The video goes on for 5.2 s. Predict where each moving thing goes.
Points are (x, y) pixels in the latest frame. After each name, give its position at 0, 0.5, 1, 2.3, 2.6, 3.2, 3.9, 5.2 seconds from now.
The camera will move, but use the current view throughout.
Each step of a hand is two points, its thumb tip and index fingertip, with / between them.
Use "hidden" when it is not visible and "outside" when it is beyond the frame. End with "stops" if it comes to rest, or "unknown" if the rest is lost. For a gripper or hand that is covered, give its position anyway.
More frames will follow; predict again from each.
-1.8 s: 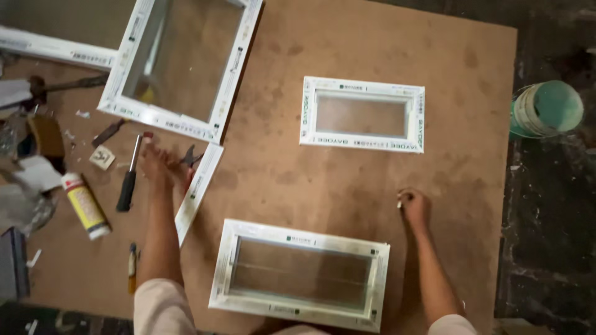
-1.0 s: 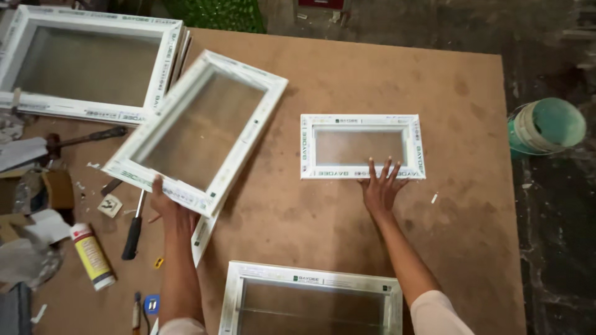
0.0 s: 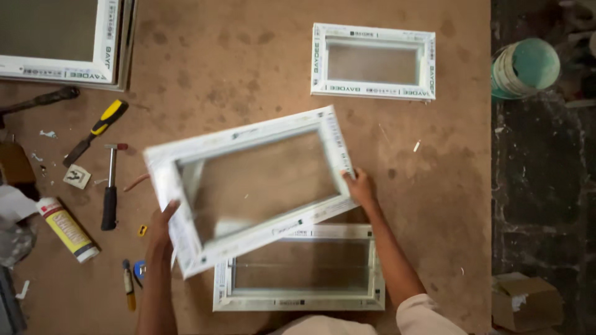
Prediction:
large white window frame: (256, 189) (305, 167) (308, 166) (306, 166) (306, 166) (306, 166) (313, 150) (311, 150)
left hand: (175, 203)/(180, 196) (242, 159)/(225, 175) (240, 163)/(222, 176) (247, 146)/(228, 150) (247, 145)/(228, 149) (244, 150)/(230, 155) (231, 147)/(225, 148) (232, 140)/(225, 141)
right hand: (340, 170)/(348, 167) (376, 186)/(385, 182) (380, 190)/(386, 187) (390, 148)/(386, 144) (383, 146)/(384, 145) (380, 148)/(382, 142) (390, 139)/(394, 135) (393, 143)/(396, 139)

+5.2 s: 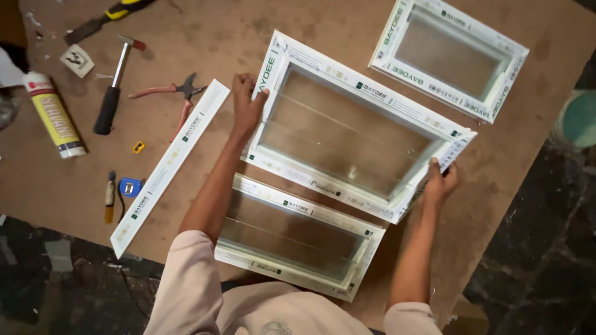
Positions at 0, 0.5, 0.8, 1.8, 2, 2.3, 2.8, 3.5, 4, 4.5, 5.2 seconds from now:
large white window frame: (346, 132) (336, 141) (337, 138) (335, 139) (335, 139) (335, 140) (341, 142) (338, 147) (339, 148) (333, 134) (342, 111)
frosted glass slat: hidden hidden hidden hidden hidden hidden (334, 138) (334, 140) (356, 111) (441, 79) (398, 301)
left hand: (268, 90)/(260, 87) (263, 101)/(257, 94) (262, 98)/(256, 94) (258, 94)/(252, 86) (258, 94)/(254, 88) (257, 95)/(253, 88) (258, 97)/(253, 87) (256, 97)/(251, 88) (256, 96)/(253, 94) (259, 69)/(243, 76) (270, 26)/(252, 18)
right hand: (434, 158)/(438, 155) (414, 154)/(428, 151) (354, 136)/(364, 124) (309, 145)/(326, 122) (308, 146)/(326, 120) (309, 146)/(328, 119) (310, 150)/(341, 119) (328, 134)/(337, 125) (356, 95)/(359, 96) (469, 54)/(475, 52) (421, 297)/(416, 293)

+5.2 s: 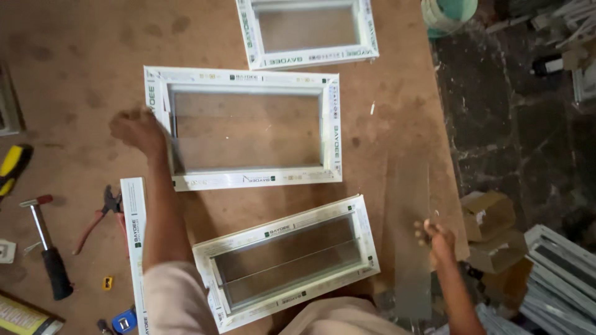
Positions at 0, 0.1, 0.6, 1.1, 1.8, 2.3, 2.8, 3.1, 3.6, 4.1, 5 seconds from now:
medium white window frame: (289, 262) (289, 262) (292, 257) (267, 238) (229, 185) (231, 192) stops
long white profile strip: (135, 256) (135, 256) (135, 256) (135, 256) (135, 256) (121, 263) (135, 297) outside outside (342, 226) (337, 231)
frosted glass slat: (413, 237) (414, 247) (389, 233) (352, 219) (335, 229) (359, 238) hidden hidden hidden (348, 220) (348, 220)
yellow-handled glass cutter: (104, 328) (104, 328) (104, 328) (104, 328) (104, 328) (104, 328) (104, 328) (104, 328) outside (359, 327) (342, 303)
left hand: (143, 104)/(124, 108) (170, 133)/(135, 132) (301, 299)/(278, 280) (274, 279)/(251, 256) (218, 226)/(182, 198) (146, 295)/(98, 308) outside outside outside (355, 264)/(339, 244) (350, 273)/(353, 231)
right hand: (425, 220)/(421, 220) (427, 230)/(422, 228) (391, 210)/(385, 209) (359, 212)/(353, 210) (345, 214)/(342, 212) (369, 220)/(365, 216) (208, 324)/(208, 312) outside outside outside (345, 298)/(352, 295)

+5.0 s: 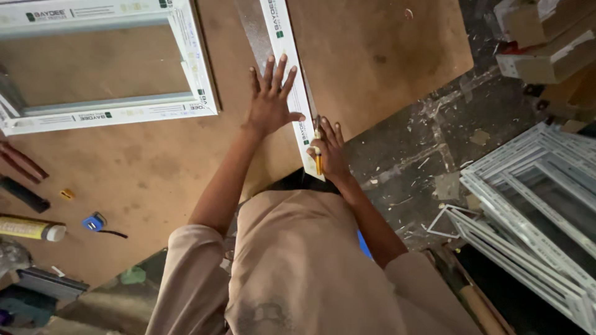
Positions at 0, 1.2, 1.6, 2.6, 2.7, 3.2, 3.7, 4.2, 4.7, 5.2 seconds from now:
long white profile strip: (290, 74) (294, 74) (293, 74) (287, 70) (287, 70) (287, 70) (288, 66) (287, 68) (283, 62) (268, 32)
yellow-handled glass cutter: (318, 154) (350, 161) (335, 163) (333, 162) (333, 161) (334, 154) (295, 41) (298, 33) (297, 37) outside
right hand: (305, 148)/(313, 143) (347, 155)/(346, 143) (330, 160)/(330, 145) (327, 158)/(327, 144) (328, 158)/(327, 144) (329, 152)/(327, 137) (286, 33)/(289, 15) (285, 24)/(286, 6) (285, 28)/(288, 9) outside

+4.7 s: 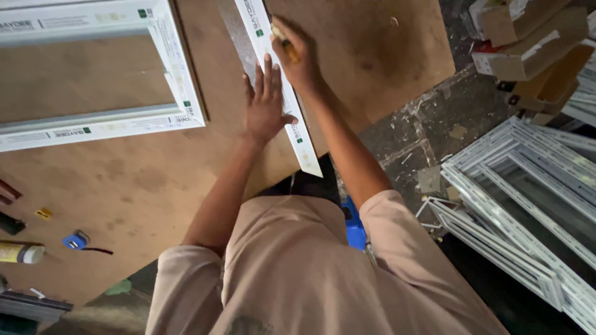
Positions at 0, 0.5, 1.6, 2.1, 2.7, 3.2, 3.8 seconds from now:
long white profile strip: (277, 79) (267, 55) (268, 47) (270, 66) (225, 125) stops
frosted glass slat: (243, 48) (243, 48) (243, 48) (243, 48) (278, 83) (279, 101) (282, 111)
yellow-handled glass cutter: (284, 43) outside (297, 68) (318, 162) (350, 160) (343, 163) (339, 163)
left hand: (299, 122)/(274, 67) (297, 121)/(275, 66) (301, 124)/(282, 69) (299, 120)/(275, 65) (272, 76)/(259, 47) (309, 165)/(293, 126) (310, 168)/(294, 131)
right hand: (273, 36)/(275, 16) outside (283, 58)/(284, 42) (314, 161)/(314, 147) (359, 157)/(345, 156) (351, 150)/(332, 157) (343, 153)/(329, 158)

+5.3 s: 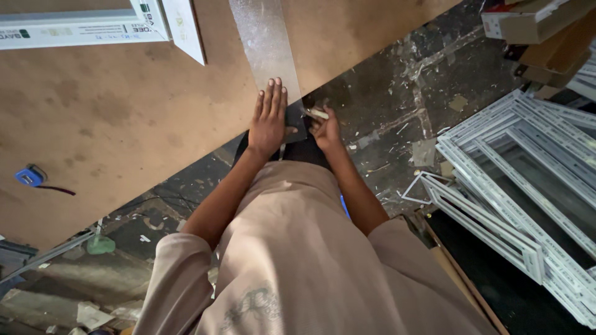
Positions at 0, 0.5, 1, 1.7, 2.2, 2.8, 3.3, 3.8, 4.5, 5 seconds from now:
frosted glass slat: (269, 58) (268, 60) (271, 68) (270, 67) (271, 68) (270, 70) (271, 74) (258, 68) outside outside
yellow-handled glass cutter: (319, 114) (321, 113) (318, 112) (325, 73) outside stops
left hand: (296, 131)/(281, 86) (295, 136)/(282, 90) (295, 142)/(284, 97) (274, 123)/(262, 124) (268, 112)/(276, 124) (260, 113)/(266, 119) (259, 116)/(266, 121) (252, 111)/(260, 123) (234, 32)/(240, 38) (87, 48)/(70, 64)
right hand: (324, 100)/(314, 106) (335, 97)/(319, 103) (329, 97)/(315, 104) (334, 66)/(325, 58) (303, 114)/(303, 113) (298, 112)/(297, 114) (299, 115)/(298, 118) (302, 85)/(304, 82) outside outside

